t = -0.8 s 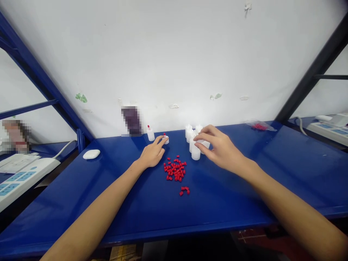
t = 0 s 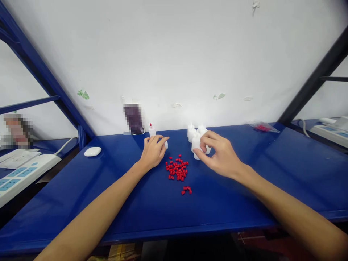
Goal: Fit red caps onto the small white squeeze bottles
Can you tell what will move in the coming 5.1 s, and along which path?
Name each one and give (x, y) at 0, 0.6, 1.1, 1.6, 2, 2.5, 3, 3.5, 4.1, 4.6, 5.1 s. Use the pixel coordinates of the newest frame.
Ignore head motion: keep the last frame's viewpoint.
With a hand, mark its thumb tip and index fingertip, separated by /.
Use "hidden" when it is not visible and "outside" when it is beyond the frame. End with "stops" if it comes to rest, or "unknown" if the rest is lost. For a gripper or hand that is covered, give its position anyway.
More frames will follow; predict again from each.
left hand: (164, 144)/(169, 139) (178, 158)/(186, 153) (185, 172)/(180, 167) (171, 154)/(172, 158) (177, 159)/(180, 160) (174, 156)/(180, 149) (167, 145)/(172, 142) (186, 163)/(191, 160) (182, 163)/(180, 167) (171, 150)/(171, 154) (168, 148)/(168, 150)
right hand: (197, 149)/(205, 155) (185, 162)/(186, 151) (178, 173)/(183, 165) (191, 160)/(199, 162) (200, 142)/(201, 141) (202, 145)/(204, 144) (203, 149)/(202, 149) (190, 172)/(191, 163) (184, 175)/(187, 168) (190, 164)/(200, 171) (215, 159)/(213, 163)

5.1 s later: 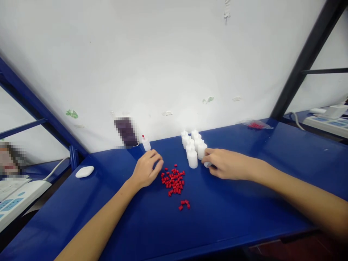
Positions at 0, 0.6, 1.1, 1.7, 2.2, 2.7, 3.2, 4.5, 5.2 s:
small white squeeze bottle with red cap: (146, 144) (149, 144) (154, 162) (156, 168) (156, 168) (156, 168) hidden (160, 168) (161, 169)
left hand: (161, 160)/(162, 162) (149, 141)/(152, 138) (152, 159)/(157, 154) (147, 158)/(152, 148) (157, 168)/(164, 163) (146, 162)/(150, 165) (164, 174)/(170, 174) (154, 166)/(163, 160) (183, 191)/(180, 193)
right hand: (211, 166)/(209, 170) (201, 163)/(206, 166) (187, 176)/(193, 181) (164, 172)/(158, 157) (159, 172)/(158, 168) (160, 180)/(168, 179) (207, 142)/(198, 141) (197, 184)/(196, 185) (188, 205)/(188, 196)

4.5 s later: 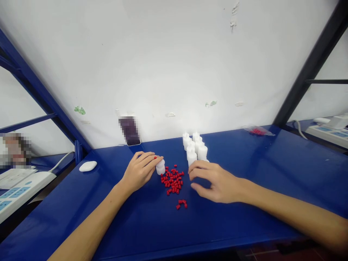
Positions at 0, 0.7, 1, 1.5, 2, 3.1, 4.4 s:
left hand: (155, 164)/(164, 160) (181, 190)/(179, 192) (185, 192)/(182, 193) (168, 179)/(171, 184) (167, 177)/(174, 175) (178, 184)/(185, 180) (160, 169)/(163, 173)
right hand: (195, 184)/(194, 185) (186, 203)/(186, 194) (185, 210)/(186, 200) (190, 189)/(200, 185) (206, 159)/(203, 159) (192, 194)/(192, 183) (196, 175)/(207, 183)

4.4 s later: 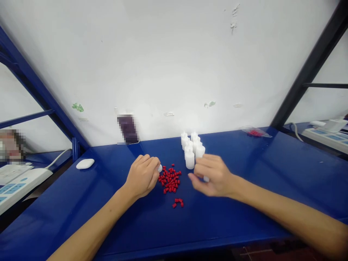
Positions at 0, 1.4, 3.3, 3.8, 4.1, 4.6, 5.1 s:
small white squeeze bottle with red cap: (159, 167) (168, 170) hidden hidden hidden hidden hidden
small white squeeze bottle: hidden (201, 160) (200, 159) (201, 160) (201, 160) (204, 169) (199, 186)
left hand: (157, 167)/(160, 172) (163, 169)/(168, 167) (168, 179)/(180, 173) unknown
right hand: (193, 173)/(203, 182) (202, 160)/(205, 162) (203, 155)/(199, 149) (206, 147)/(210, 152) (204, 154)/(211, 158) (204, 166)/(209, 168) (205, 193)/(197, 180)

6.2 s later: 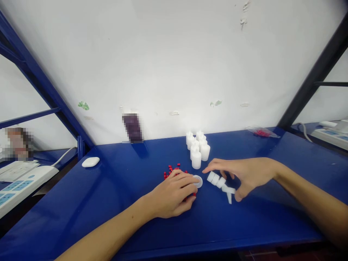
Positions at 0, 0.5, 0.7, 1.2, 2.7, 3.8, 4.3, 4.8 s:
small white squeeze bottle: (219, 182) (221, 184) (221, 185) (206, 179) (202, 184) (197, 189) (197, 188) (201, 192)
white nozzle lid: (197, 181) (194, 176) (191, 172) (183, 163) hidden hidden hidden hidden
left hand: (194, 198)/(197, 197) (189, 192)/(193, 192) (187, 187)/(190, 186) (183, 169)/(184, 171) (194, 195)/(194, 196) (188, 197)/(191, 196) (192, 175)/(194, 175) (198, 185)/(203, 183)
right hand: (240, 201)/(206, 173) (236, 194)/(209, 182) (235, 193)/(210, 185) (215, 192)/(195, 173) (207, 181)/(195, 181) (199, 185)/(192, 183) (200, 172)/(194, 178) (197, 180)/(191, 190)

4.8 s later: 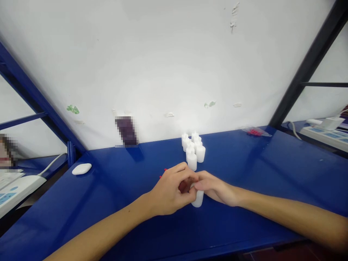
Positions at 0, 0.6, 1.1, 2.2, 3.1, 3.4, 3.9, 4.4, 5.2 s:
small white squeeze bottle: (197, 197) (199, 199) (197, 189) hidden (201, 198) hidden hidden hidden hidden
white nozzle lid: hidden hidden (189, 181) (153, 170) (153, 170) (153, 170) (152, 166) stops
small red cap: hidden hidden (208, 225) (208, 225) (208, 225) (208, 225) (208, 225) (203, 213) (188, 196)
left hand: (194, 189)/(199, 187) (197, 190)/(199, 187) (181, 175)/(186, 174) (189, 220)/(180, 217) (195, 190)/(201, 193) (195, 192)/(197, 191) (151, 160)/(151, 159) (151, 170)/(156, 173) (188, 196)/(190, 194)
right hand: (192, 185)/(187, 195) (188, 184)/(195, 203) (190, 173)/(190, 192) (190, 177)/(194, 191) (187, 183)/(190, 194) (190, 191)/(186, 183) (197, 208)/(200, 203) (209, 217)/(213, 215) (188, 201)/(194, 201)

